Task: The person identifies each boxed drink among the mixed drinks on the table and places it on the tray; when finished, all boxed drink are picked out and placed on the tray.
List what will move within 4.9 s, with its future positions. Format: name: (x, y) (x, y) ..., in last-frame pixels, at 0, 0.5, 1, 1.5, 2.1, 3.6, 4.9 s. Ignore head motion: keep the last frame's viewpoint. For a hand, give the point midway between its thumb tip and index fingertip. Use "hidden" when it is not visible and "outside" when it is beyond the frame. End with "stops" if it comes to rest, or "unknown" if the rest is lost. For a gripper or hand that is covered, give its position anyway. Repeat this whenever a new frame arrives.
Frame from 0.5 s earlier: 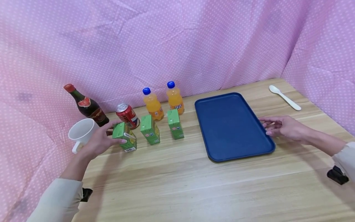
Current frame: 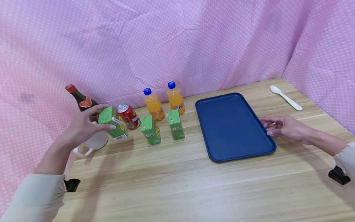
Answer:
green juice carton: (114, 123) (120, 104) (155, 87) (191, 88) (211, 97) (217, 106) (217, 106)
left hand: (108, 116) (114, 95) (152, 77) (191, 79) (212, 88) (201, 94) (149, 125)

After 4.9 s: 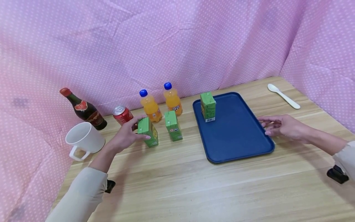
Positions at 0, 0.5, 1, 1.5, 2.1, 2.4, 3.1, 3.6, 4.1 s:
green juice carton: (148, 132) (139, 123) (150, 90) (203, 79) (237, 88) (239, 100) (235, 104) stops
left hand: (146, 127) (136, 116) (146, 80) (204, 67) (240, 80) (242, 92) (240, 90) (188, 102) (171, 121)

